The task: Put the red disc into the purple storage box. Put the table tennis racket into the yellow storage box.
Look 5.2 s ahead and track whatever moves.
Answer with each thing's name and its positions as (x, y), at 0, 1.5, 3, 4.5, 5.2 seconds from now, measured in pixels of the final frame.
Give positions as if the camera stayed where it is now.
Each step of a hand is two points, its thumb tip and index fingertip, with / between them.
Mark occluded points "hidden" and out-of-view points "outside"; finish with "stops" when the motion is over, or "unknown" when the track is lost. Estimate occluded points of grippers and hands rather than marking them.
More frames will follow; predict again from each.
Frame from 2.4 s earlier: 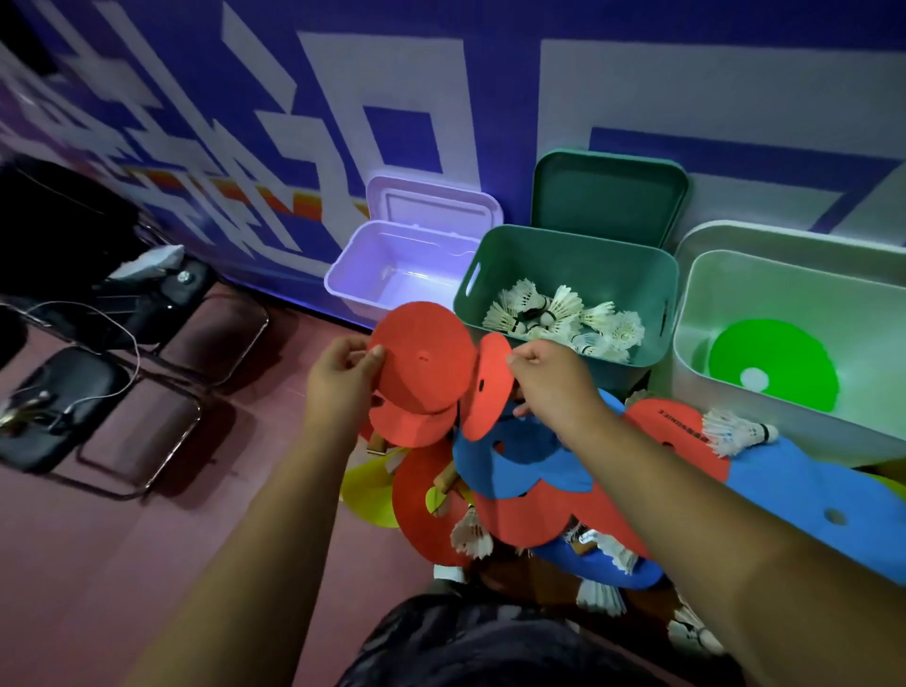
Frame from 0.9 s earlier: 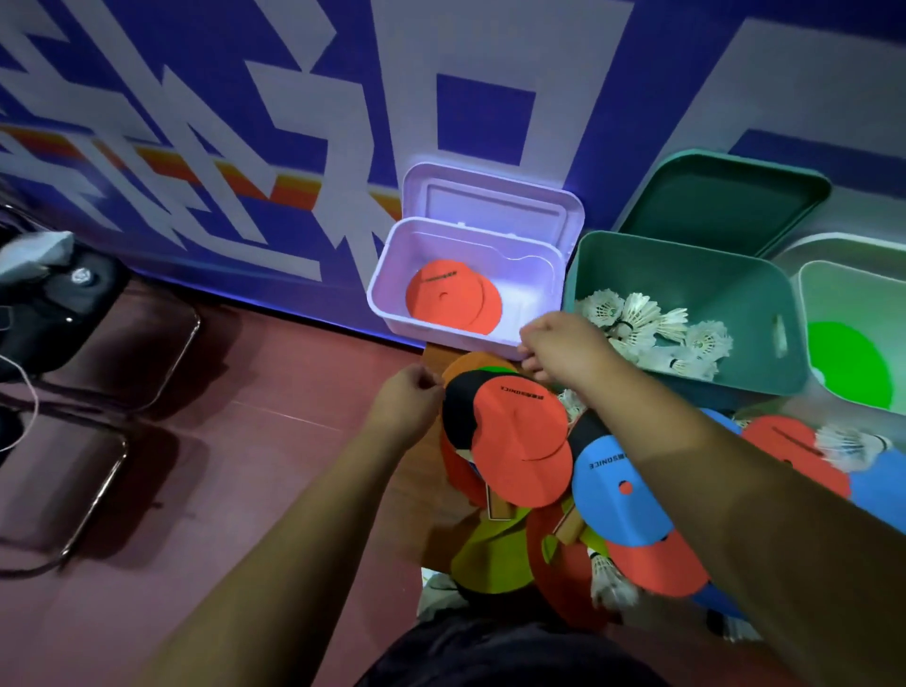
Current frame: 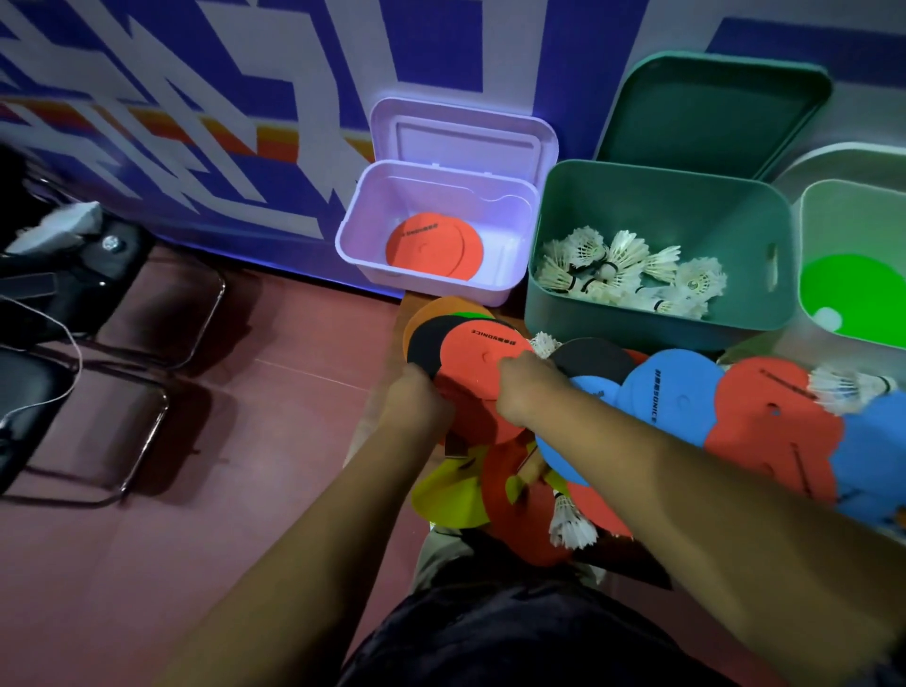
red flat disc: (474, 408) (484, 249) stops
red flat disc: (484, 357) (532, 266) (440, 248) stops
black table tennis racket: (429, 348) (429, 348) (470, 342) (578, 379) (592, 373)
left hand: (442, 395)/(428, 398) (404, 279)/(412, 278) (427, 346)/(426, 355) (476, 345)/(460, 354) (458, 347)/(445, 360)
right hand: (508, 395)/(507, 373) (577, 238)/(555, 249) (491, 351)/(496, 364) (587, 375)/(598, 384) (612, 360)/(615, 369)

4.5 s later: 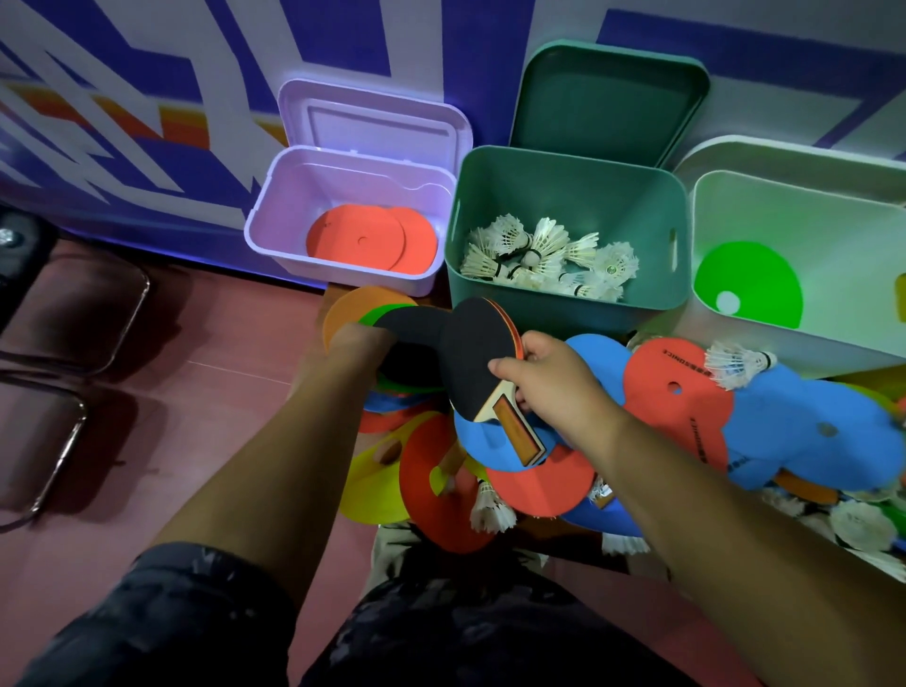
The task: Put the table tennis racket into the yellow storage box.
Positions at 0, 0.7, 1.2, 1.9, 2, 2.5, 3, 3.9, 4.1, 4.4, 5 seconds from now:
black table tennis racket: (484, 365) (502, 364) (589, 351) outside outside outside outside outside outside outside outside
black table tennis racket: (413, 344) (407, 336) (413, 341) (766, 255) (839, 260) outside outside outside outside hidden hidden
left hand: (394, 337)/(380, 346) (372, 339)/(359, 352) (355, 303)/(366, 308) (685, 240)/(694, 241) (752, 242)/(756, 242) outside outside outside outside outside outside
right hand: (493, 361)/(505, 370) (513, 345)/(518, 354) (580, 305)/(561, 314) outside outside outside outside outside outside outside outside

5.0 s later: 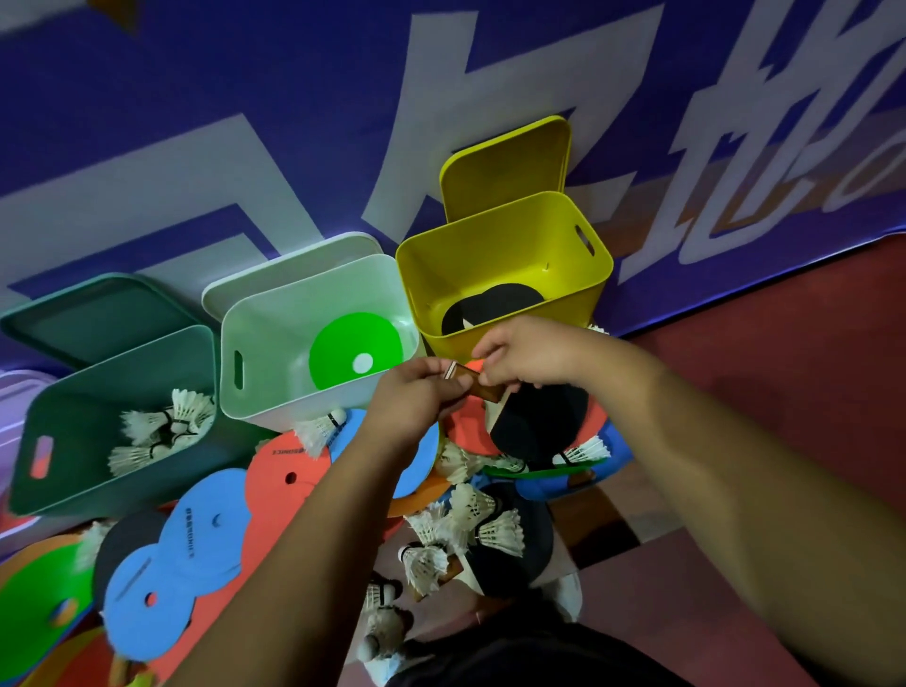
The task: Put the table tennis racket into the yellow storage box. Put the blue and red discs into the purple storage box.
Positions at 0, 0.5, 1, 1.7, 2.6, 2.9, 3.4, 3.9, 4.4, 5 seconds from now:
black table tennis racket: (532, 415) (512, 363) (490, 261) (458, 315) (458, 315) (458, 315) (458, 315) (458, 315) hidden hidden
red flat disc: (272, 534) (272, 534) (272, 534) (272, 534) (272, 534) (274, 544) (202, 545) (0, 587) outside outside
blue flat disc: (413, 456) (413, 456) (413, 456) (413, 456) (413, 456) (408, 444) (370, 438) (205, 476) (118, 486) (74, 448)
left hand: (464, 388)/(463, 382) (459, 307)/(463, 312) (400, 345)/(415, 342) (330, 409)/(343, 406) (356, 519)/(312, 479) (345, 530)/(297, 499) (189, 515)/(202, 540) (25, 561)/(24, 578) outside outside
right hand: (479, 380)/(473, 354) (486, 303)/(513, 298) (519, 237)/(519, 239) (449, 284)/(441, 288) (419, 426)/(421, 402) (419, 426)/(429, 403) (320, 407)/(337, 408) (116, 476)/(130, 476) outside outside

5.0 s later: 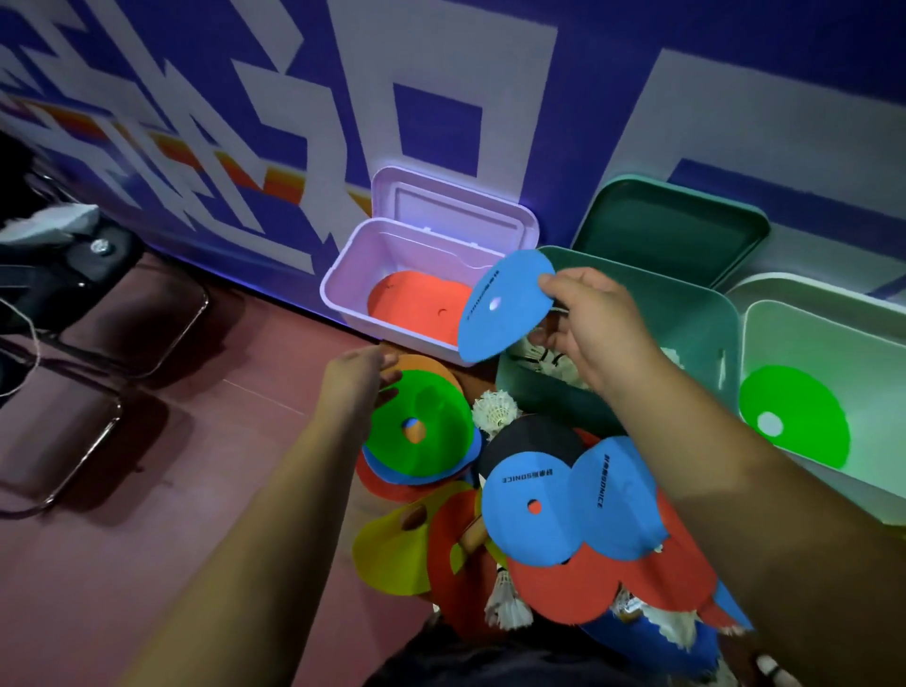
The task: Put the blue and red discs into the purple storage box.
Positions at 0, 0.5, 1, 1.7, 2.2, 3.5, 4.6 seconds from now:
blue flat disc: (503, 305) (434, 307) stops
blue flat disc: (534, 507) (534, 507) (534, 507) (543, 536) (537, 536) (555, 548) (547, 529)
left hand: (382, 357)/(391, 356) (416, 395)/(423, 401) (509, 496)/(497, 467) (551, 546)/(506, 505) (549, 544)/(486, 497) (538, 517)/(532, 540) (547, 496)/(528, 517)
right hand: (543, 285)/(542, 289) (514, 347)/(506, 353) (630, 456)/(620, 468) (633, 503)/(660, 462) (648, 489)/(661, 462) (656, 504)/(647, 466) (648, 479)/(662, 481)

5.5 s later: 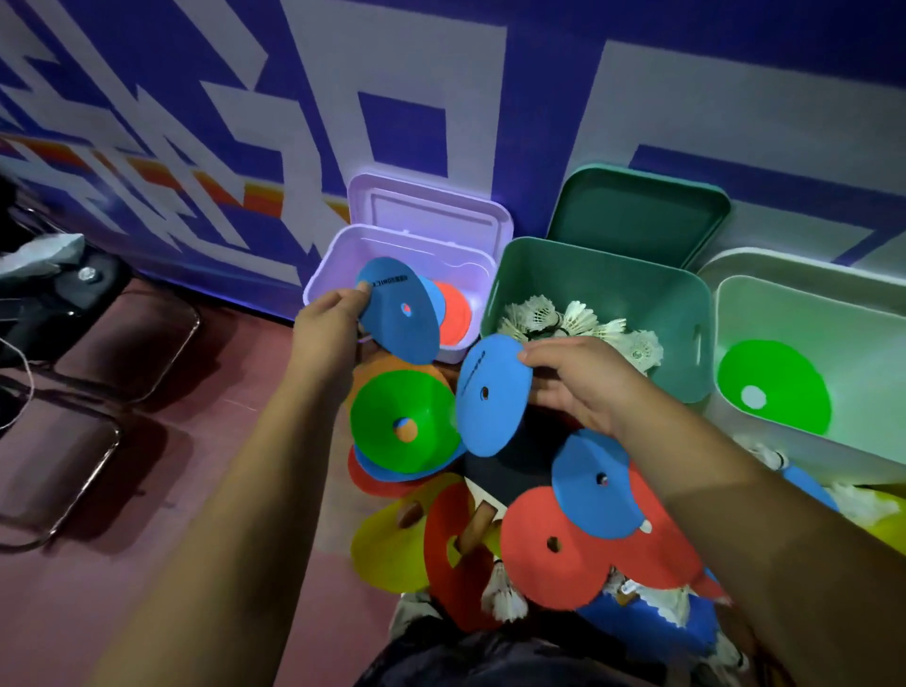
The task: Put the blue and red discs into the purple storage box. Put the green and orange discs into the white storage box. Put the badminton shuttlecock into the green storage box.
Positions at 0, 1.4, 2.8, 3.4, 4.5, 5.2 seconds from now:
blue flat disc: (491, 394) (400, 306) stops
green cone disc: (405, 421) (405, 421) (457, 350) (811, 354) (764, 365) (764, 365)
orange cone disc: (392, 367) (392, 367) (388, 353) (628, 334) (808, 391) (808, 391)
white shuttlecock: (762, 453) (762, 453) (762, 453) (762, 453) (762, 453) (727, 461)
left hand: (368, 291)/(376, 301) (343, 372)/(350, 381) (370, 376)/(368, 382) (620, 341)/(617, 345) (720, 457)/(724, 455) (543, 484)/(553, 482)
right hand: (523, 365)/(517, 356) (433, 320)/(431, 316) (534, 374)/(529, 387) outside/(897, 426) (837, 487)/(820, 487) (761, 489)/(743, 484)

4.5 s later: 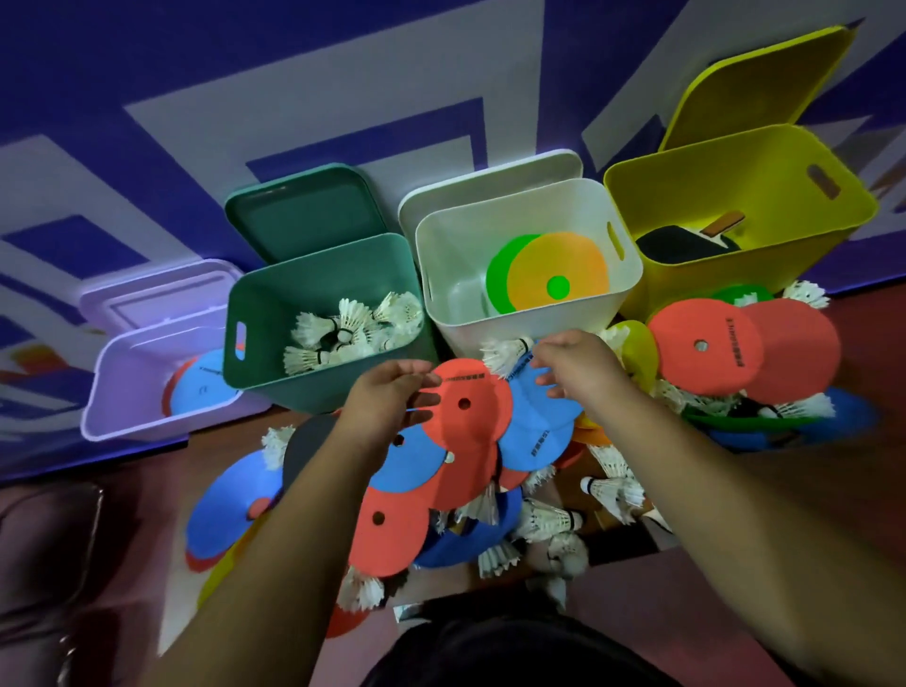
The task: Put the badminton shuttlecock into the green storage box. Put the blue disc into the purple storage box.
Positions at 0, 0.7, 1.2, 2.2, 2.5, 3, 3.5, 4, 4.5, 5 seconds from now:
white shuttlecock: (505, 354) (469, 371) (343, 434) (308, 329) (327, 328) hidden hidden hidden hidden hidden
white shuttlecock: (279, 445) (279, 445) (279, 445) (204, 428) (181, 373) (250, 354) hidden hidden hidden hidden
yellow cone disc: (226, 569) (226, 569) (226, 569) (226, 569) (226, 569) (226, 569) (226, 569) (231, 604) (207, 580) (173, 554)
left hand: (420, 378)/(429, 374) (300, 482)/(313, 475) (219, 536)/(218, 530) (188, 454)/(204, 461) (160, 400)/(176, 399) (217, 388)/(227, 377) (224, 504)/(228, 487) (218, 576)/(225, 552) (182, 561)/(185, 548) (75, 550)/(112, 548)
right hand: (536, 347)/(538, 351) (489, 381)/(482, 384) (366, 435)/(364, 450) (323, 342)/(319, 351) (341, 329)/(341, 331) (370, 364)/(370, 366) (331, 439)/(327, 435) (267, 520)/(263, 514) (240, 516)/(224, 499) (198, 486)/(203, 488)

